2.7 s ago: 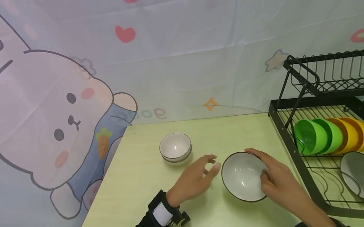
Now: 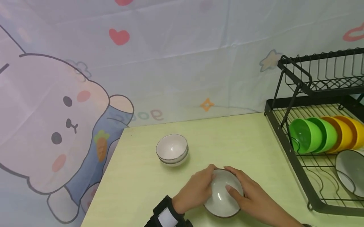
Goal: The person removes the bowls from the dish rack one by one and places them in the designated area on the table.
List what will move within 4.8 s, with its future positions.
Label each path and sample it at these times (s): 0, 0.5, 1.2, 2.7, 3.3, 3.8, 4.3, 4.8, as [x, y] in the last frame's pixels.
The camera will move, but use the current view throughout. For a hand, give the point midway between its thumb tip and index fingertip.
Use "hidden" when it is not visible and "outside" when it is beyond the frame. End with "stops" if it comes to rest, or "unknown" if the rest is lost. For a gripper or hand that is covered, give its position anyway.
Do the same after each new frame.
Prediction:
white bowl with dark rim: [223, 193] [214, 188] [196, 188] [171, 187] [170, 188] stops
left hand: [218, 170] [208, 167] [191, 168] [171, 171] [170, 173] [170, 172] [171, 169] [175, 162]
right hand: [226, 171] [225, 170] [231, 168] [247, 169] [252, 169] [254, 169] [258, 166] [263, 165]

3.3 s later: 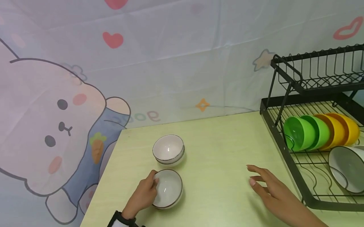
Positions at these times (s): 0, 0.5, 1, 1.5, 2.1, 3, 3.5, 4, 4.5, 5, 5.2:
left hand: [167, 173] [167, 173] [168, 169] [171, 163] [188, 163] [201, 172] [203, 174] stops
right hand: [247, 168] [249, 167] [253, 165] [257, 163] [265, 160] [296, 151] [314, 146] [336, 143] [339, 145] [335, 148] [337, 148]

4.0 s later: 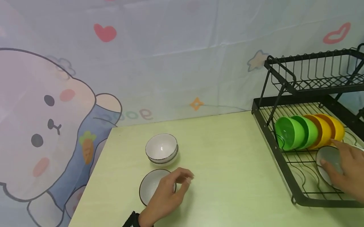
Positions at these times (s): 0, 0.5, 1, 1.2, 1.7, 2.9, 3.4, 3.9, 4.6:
white bowl with dark rim: [334, 166] [334, 167] [333, 168] [332, 168] [332, 167] [332, 161] [329, 164] [313, 163] [281, 167]
right hand: [324, 142] [326, 145] [322, 148] [324, 147] [327, 148] [330, 144] [333, 145] [324, 145] [292, 148]

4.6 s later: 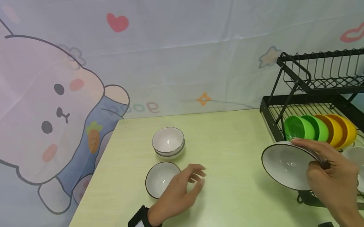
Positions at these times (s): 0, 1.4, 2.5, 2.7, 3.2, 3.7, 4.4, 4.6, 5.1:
white bowl with dark rim: [292, 166] [226, 181] [219, 190] [218, 191] [212, 190] [204, 187] [177, 179] [173, 177] [165, 176]
left hand: [208, 171] [209, 168] [209, 168] [207, 168] [203, 167] [195, 166] [172, 163] [168, 163] [161, 163]
right hand: [302, 148] [233, 159] [223, 164] [221, 165] [217, 164] [215, 165] [213, 169] [212, 170] [211, 172]

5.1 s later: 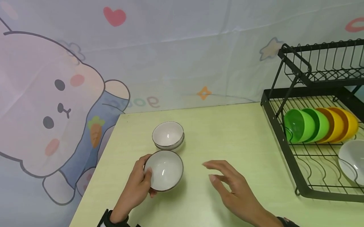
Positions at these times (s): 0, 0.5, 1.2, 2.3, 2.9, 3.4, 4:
left hand: [161, 157] [159, 158] [159, 159] [155, 154] [186, 149] [203, 152] [207, 155]
right hand: [210, 166] [209, 167] [210, 166] [212, 165] [218, 158] stops

